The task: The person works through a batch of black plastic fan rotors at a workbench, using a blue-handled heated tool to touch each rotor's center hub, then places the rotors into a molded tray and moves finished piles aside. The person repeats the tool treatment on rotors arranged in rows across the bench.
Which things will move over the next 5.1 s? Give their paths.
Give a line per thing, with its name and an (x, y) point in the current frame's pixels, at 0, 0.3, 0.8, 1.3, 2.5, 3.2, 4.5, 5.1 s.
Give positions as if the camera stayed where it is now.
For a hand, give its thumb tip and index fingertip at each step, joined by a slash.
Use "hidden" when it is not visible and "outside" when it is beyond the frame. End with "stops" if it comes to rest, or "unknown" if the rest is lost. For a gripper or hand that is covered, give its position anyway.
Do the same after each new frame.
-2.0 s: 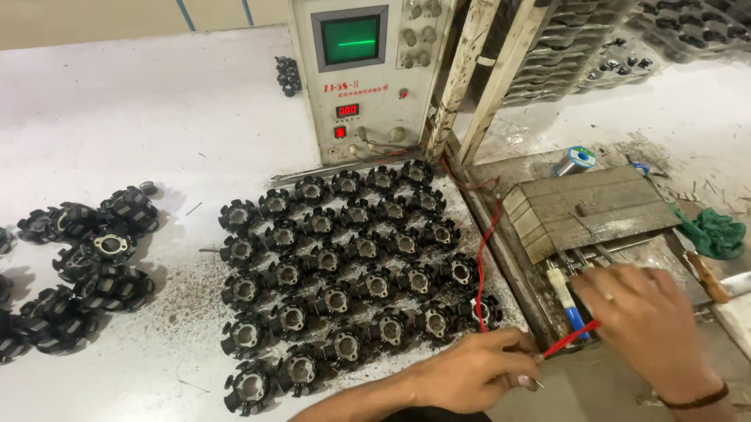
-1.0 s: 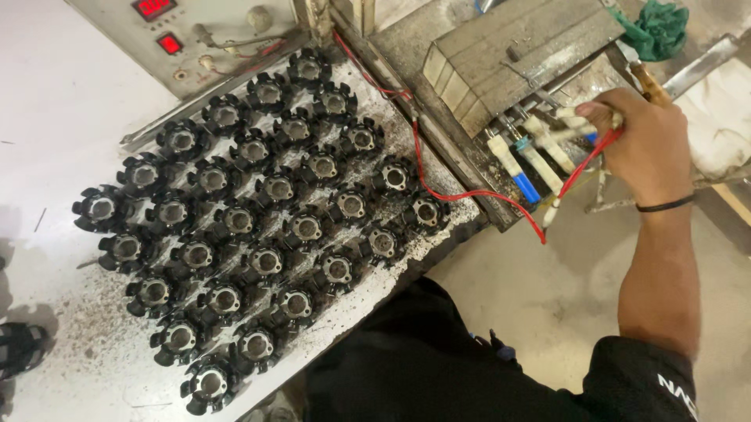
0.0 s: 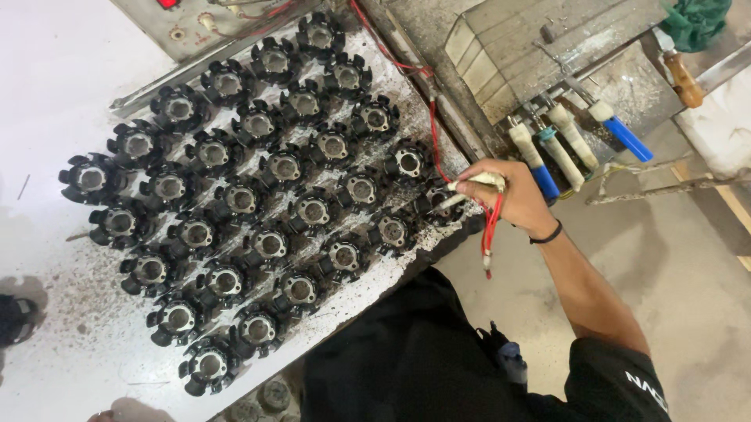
test probes with red leads: (481, 182) (451, 161) (426, 125) (408, 84) outside (278, 11) (355, 127) (386, 174)
left hand: (107, 387)/(114, 384) (91, 379)/(98, 377) (96, 374)/(101, 369) (91, 385)/(98, 382) (98, 369)/(95, 379) (107, 370)/(105, 380) (108, 386)/(105, 393) (101, 388)/(98, 393)
right hand: (462, 192)/(462, 185) (439, 167)/(435, 154) (417, 136)/(411, 125) (400, 93)/(395, 86) outside (268, 17)/(261, 8) (344, 136)/(337, 127) (379, 179)/(371, 169)

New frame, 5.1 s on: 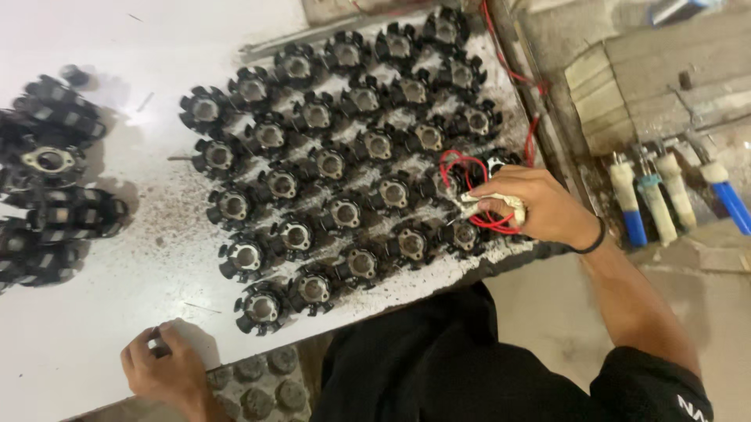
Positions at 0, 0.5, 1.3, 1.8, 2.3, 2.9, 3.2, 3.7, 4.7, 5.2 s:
test probes with red leads: (493, 204) (493, 234) (435, 185) (405, 123) (393, 69) (364, 21) (353, 26) (308, 37) (344, 143) (362, 198)
right hand: (483, 208)/(477, 195) (480, 242)/(473, 227) (421, 195)/(413, 184) (396, 133)/(389, 124) (380, 81)/(376, 71) (353, 30)/(349, 19) (343, 34)/(339, 25) (302, 49)/(300, 42) (333, 144)/(329, 136) (352, 203)/(346, 193)

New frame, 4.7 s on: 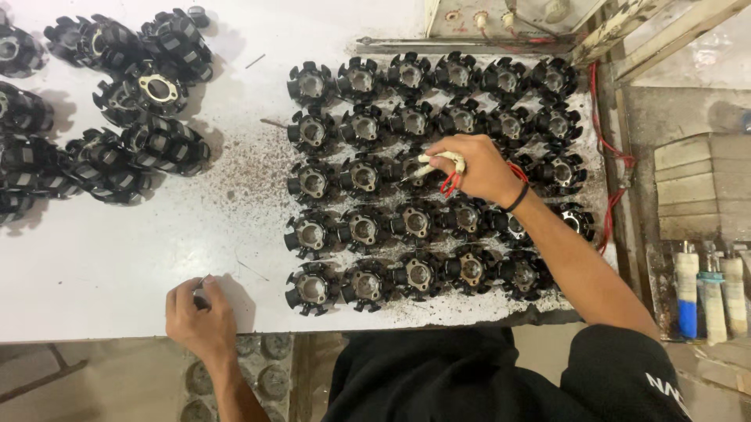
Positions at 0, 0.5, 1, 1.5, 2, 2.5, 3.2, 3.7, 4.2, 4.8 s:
test probes with red leads: (441, 162) (443, 217) (466, 280) (407, 281) (395, 222) (414, 168) (396, 115) (399, 63) (364, 72) (350, 93)
right hand: (431, 159)/(429, 151) (433, 220)/(430, 208) (449, 286)/(443, 271) (394, 296)/(386, 281) (379, 231)/(378, 221) (391, 179)/(389, 169) (378, 121)/(375, 112) (380, 71)/(378, 62) (343, 81)/(340, 71) (327, 97)/(325, 91)

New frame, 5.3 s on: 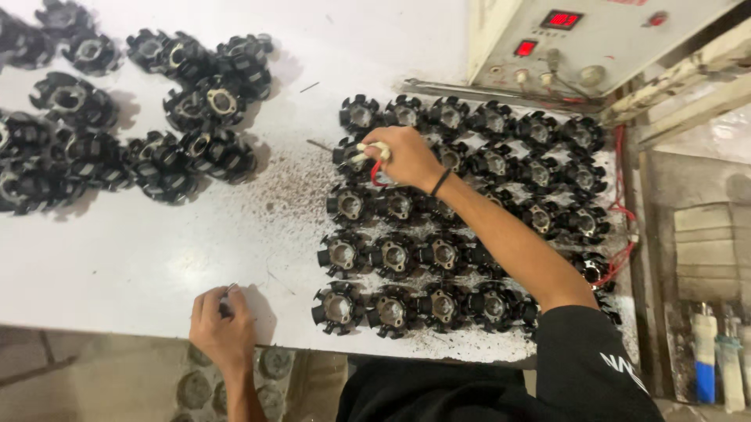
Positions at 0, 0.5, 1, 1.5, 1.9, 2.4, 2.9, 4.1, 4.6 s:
test probes with red leads: (375, 150) (387, 188) (385, 221) (380, 248) (367, 305) (694, 160) (683, 151) stops
blue-handled soldering iron: (704, 338) (704, 338) (704, 338) (704, 338) (704, 338) (704, 338) (709, 343) (503, 285) (507, 189)
left hand: (233, 288)/(229, 288) (231, 292)/(229, 291) (228, 293)/(228, 293) (230, 290)/(230, 291) (227, 296)/(225, 295) (232, 295)/(232, 288) (377, 199)/(381, 186) (502, 301)/(512, 300) (405, 184)/(416, 176)
right hand: (364, 147)/(364, 141) (369, 198)/(368, 189) (368, 231)/(365, 218) (360, 271)/(356, 258) (357, 318)/(350, 303) (645, 223)/(640, 203) (711, 373)/(723, 371) (476, 363)/(491, 351) (521, 201)/(507, 182)

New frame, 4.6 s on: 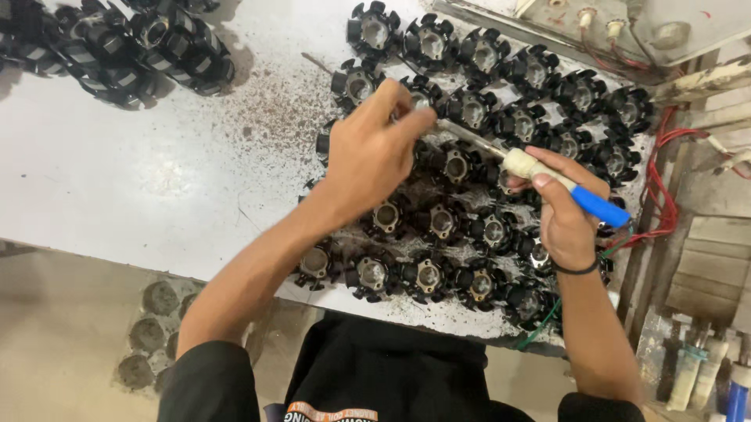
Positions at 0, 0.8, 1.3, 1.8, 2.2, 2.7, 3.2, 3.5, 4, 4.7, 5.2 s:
blue-handled soldering iron: (534, 170) (502, 144) (481, 154) (494, 153) (491, 155) (498, 158) (494, 161) (496, 166) (507, 168) (702, 406) outside
thin solder wire: (413, 108) (330, 220) (329, 223) (331, 222) (331, 220) (332, 220) (331, 219) (331, 219) (332, 218) (325, 219) (293, 213)
left hand: (410, 137)/(425, 129) (400, 127)/(401, 118) (401, 121)/(393, 110) (405, 121)/(388, 113) (406, 119)/(391, 111) (406, 120)/(393, 105) (408, 121)/(396, 109) (406, 120)/(396, 108) (410, 126)/(398, 110) (398, 120)/(396, 103) (259, 143)/(269, 126)
right hand: (540, 182)/(530, 155) (509, 156)/(504, 131) (486, 166)/(488, 137) (498, 163)/(495, 137) (495, 163)/(491, 138) (500, 165)/(499, 139) (495, 169)/(495, 141) (496, 174)/(499, 145) (505, 174)/(506, 147) (691, 420)/(700, 402) outside

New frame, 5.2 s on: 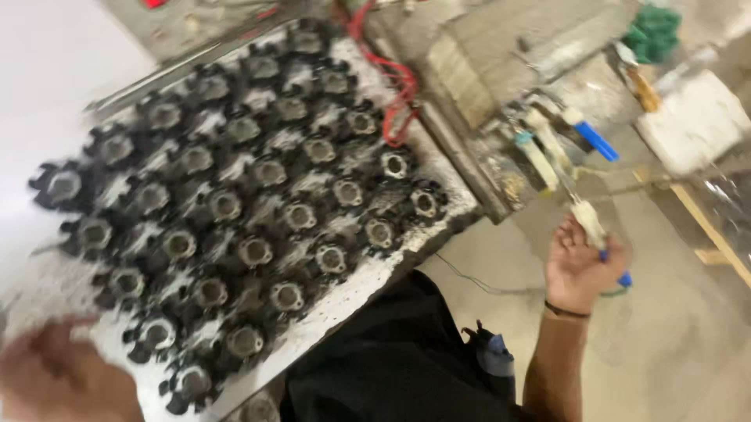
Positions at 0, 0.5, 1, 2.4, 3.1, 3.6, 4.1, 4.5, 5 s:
blue-handled soldering iron: (589, 223) (505, 152) (505, 152) hidden hidden hidden hidden hidden hidden
thin solder wire: (150, 346) (128, 366) (106, 386) (106, 386) (106, 386) hidden hidden hidden hidden
black rotor with metal hub: (61, 185) (61, 185) (61, 185) (61, 185) (58, 147) (61, 204) outside (31, 190) outside
black rotor with metal hub: (90, 236) (90, 236) (90, 236) (90, 236) (90, 236) (72, 195) (47, 143) (63, 163) (78, 182)
left hand: (61, 331)/(48, 314) (247, 327)/(238, 315) (132, 417)/(127, 420) (203, 387)/(206, 380) outside (183, 368)/(139, 349) (178, 205)/(158, 185) (137, 228)/(117, 206) (108, 242)/(110, 239)
right hand: (616, 236)/(590, 217) (416, 224)/(400, 212) (80, 337)/(74, 332) (108, 389)/(27, 365) (32, 168)/(16, 119) (68, 232)/(17, 195) outside (41, 220)/outside (41, 145)/(51, 136)

